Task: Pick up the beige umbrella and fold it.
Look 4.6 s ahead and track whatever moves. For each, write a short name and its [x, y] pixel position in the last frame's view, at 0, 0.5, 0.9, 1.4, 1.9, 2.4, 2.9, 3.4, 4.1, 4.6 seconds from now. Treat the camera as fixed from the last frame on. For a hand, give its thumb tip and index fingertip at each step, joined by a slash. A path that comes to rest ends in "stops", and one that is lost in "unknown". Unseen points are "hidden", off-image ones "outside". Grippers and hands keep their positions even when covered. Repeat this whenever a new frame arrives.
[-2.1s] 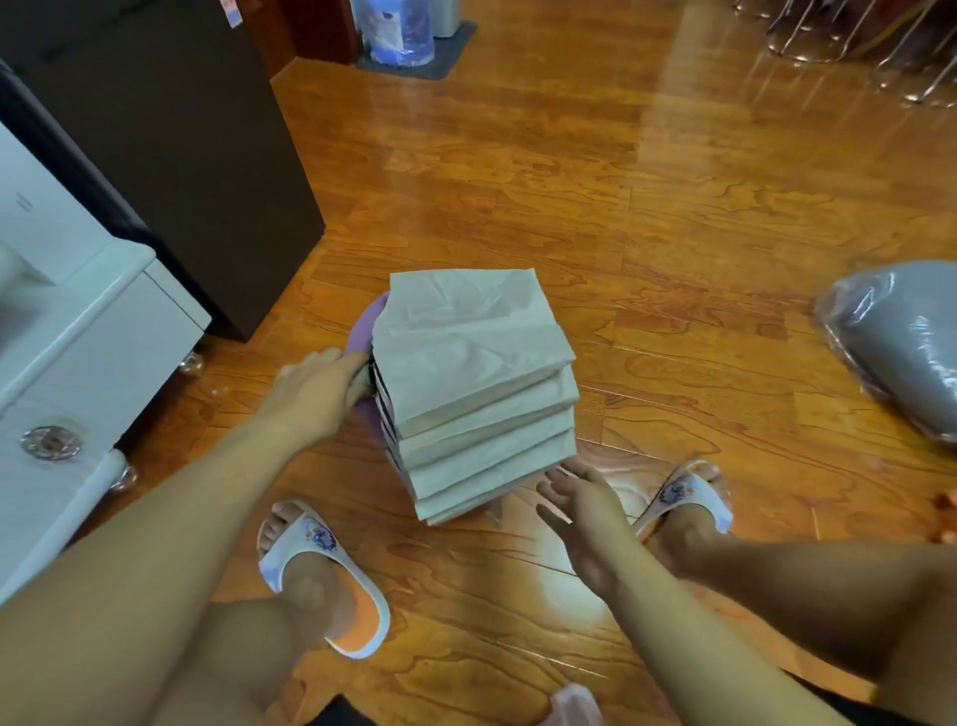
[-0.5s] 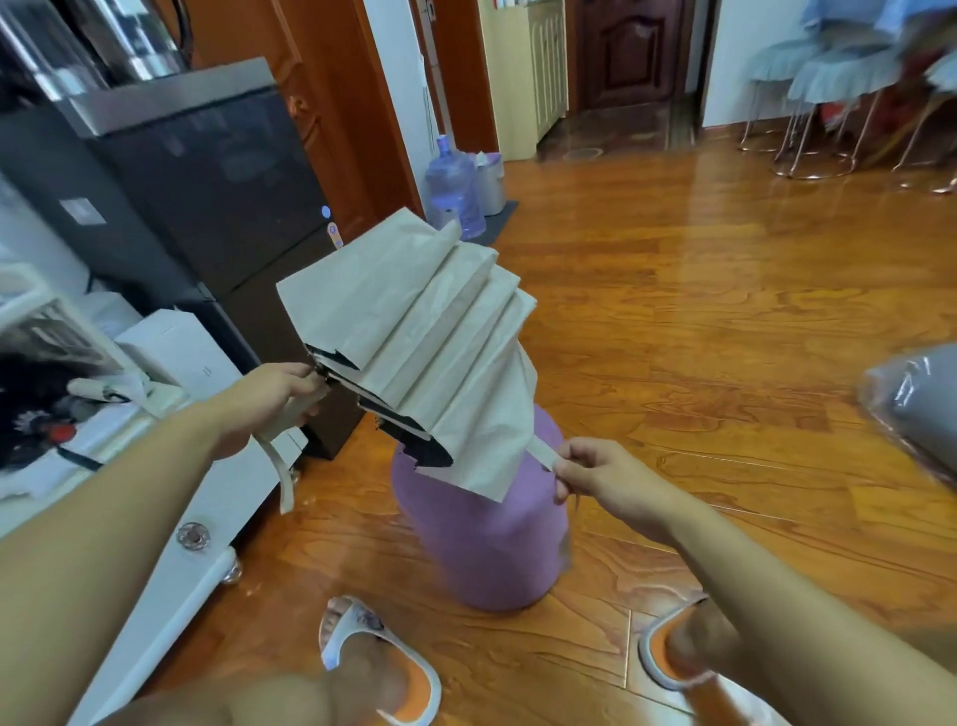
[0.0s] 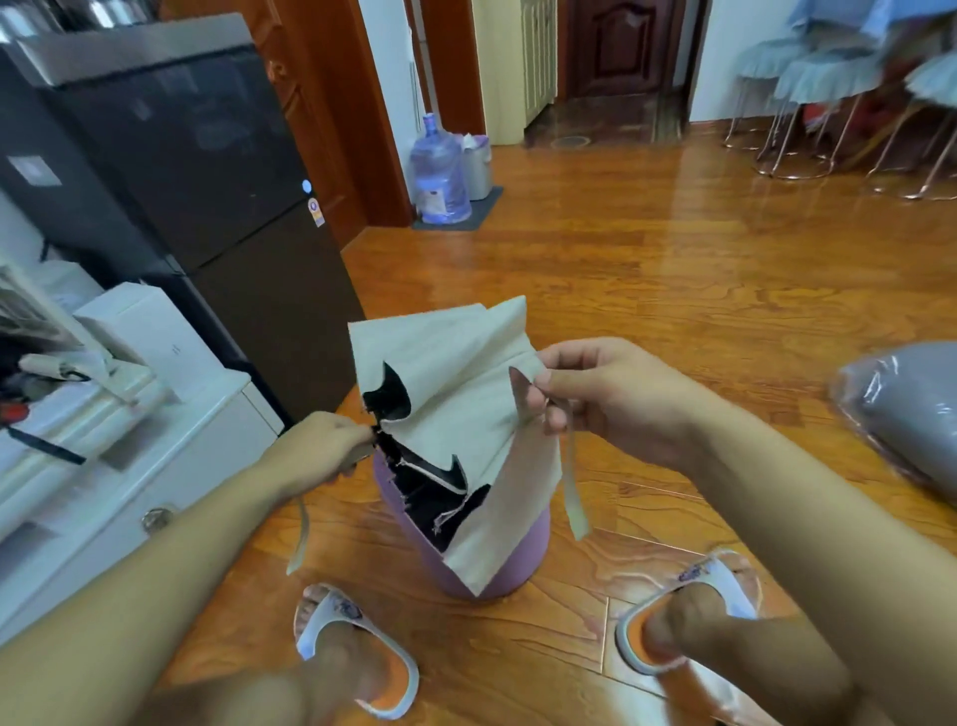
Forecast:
beige folding umbrella: [455, 424] [511, 517] [496, 492] [521, 535] [504, 560] [510, 491] [489, 475] [505, 515] [514, 539] [520, 558]
left hand: [375, 432]/[350, 467] [398, 493]/[386, 507] [379, 470]/[399, 488] [450, 548]/[402, 520] [423, 510]/[373, 543] [401, 512]/[420, 481] [347, 458]/[371, 430] [382, 520]/[391, 497] [426, 558]/[397, 553] [397, 490]/[395, 504]
right hand: [532, 385]/[526, 392] [522, 322]/[504, 319] [518, 356]/[503, 364] [531, 340]/[524, 356] [503, 454]/[501, 409] [550, 538]/[525, 434] [516, 487]/[521, 418] [539, 552]/[550, 501] [525, 536]/[517, 504] [539, 485]/[562, 498]

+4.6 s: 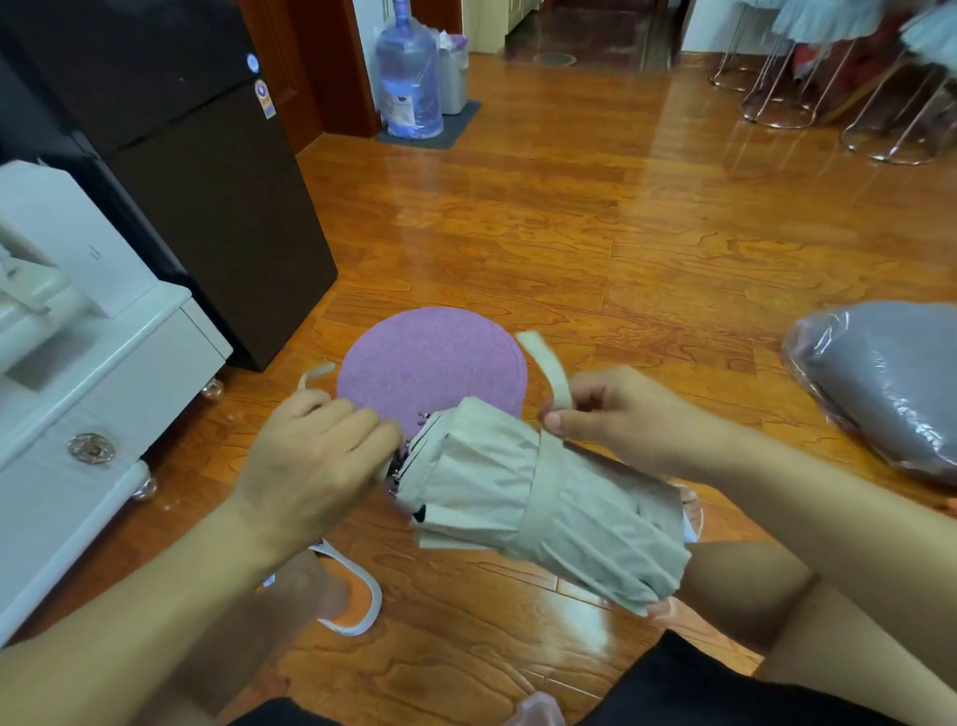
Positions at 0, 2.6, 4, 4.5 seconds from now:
beige folding umbrella: [508, 491] [495, 503] [498, 520] [494, 531]
left hand: [375, 418]/[372, 434] [358, 492]/[389, 469] [374, 493]/[388, 487] [374, 480]/[390, 477]
right hand: [535, 418]/[554, 432] [547, 490]/[542, 497] [544, 504]/[542, 507] [530, 525]/[546, 523]

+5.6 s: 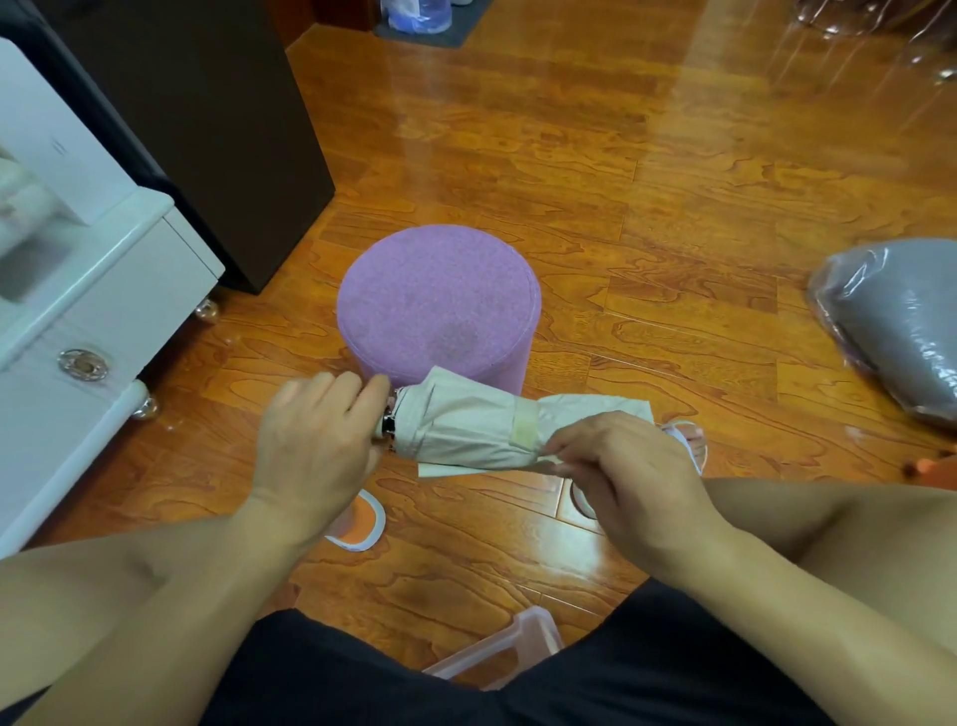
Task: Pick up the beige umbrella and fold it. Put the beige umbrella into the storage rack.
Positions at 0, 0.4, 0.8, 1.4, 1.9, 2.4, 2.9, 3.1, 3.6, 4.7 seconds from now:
beige folding umbrella: [481, 427] [497, 401] [507, 405] [518, 406] [499, 405] [506, 405] [477, 373] [456, 373] [391, 359] outside
left hand: [360, 409]/[370, 380] [396, 443]/[387, 399] [397, 427]/[395, 380] [393, 405]/[411, 378] [392, 437]/[395, 406] [476, 375]/[511, 338] [458, 406]/[462, 357] [443, 412]/[435, 371] [410, 423]/[400, 383] outside/[70, 274]
right hand: [560, 446]/[560, 451] [556, 443]/[551, 451] [575, 388]/[574, 395] [553, 395]/[545, 362] [564, 428]/[558, 376] [553, 457]/[551, 444] [565, 350]/[551, 330] [555, 321]/[541, 317] [520, 326]/[501, 296] outside/[35, 243]

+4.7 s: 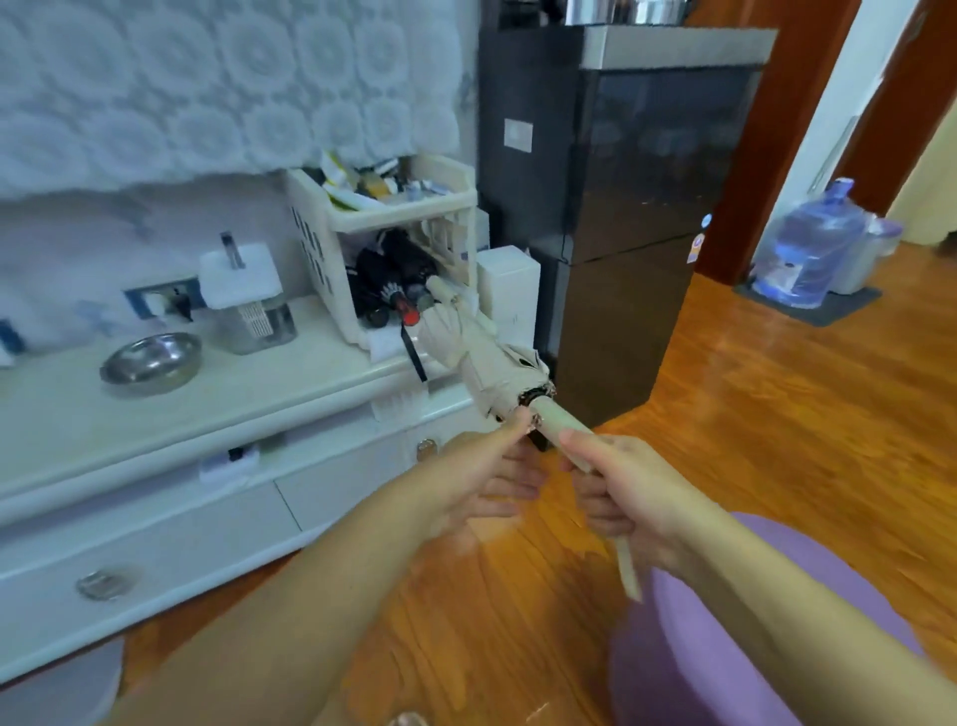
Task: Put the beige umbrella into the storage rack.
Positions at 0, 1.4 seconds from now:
beige folding umbrella: [495, 370] [375, 258]
left hand: [529, 410]/[539, 459] [311, 404]/[322, 374]
right hand: [559, 431]/[571, 462] [424, 294]/[433, 276]

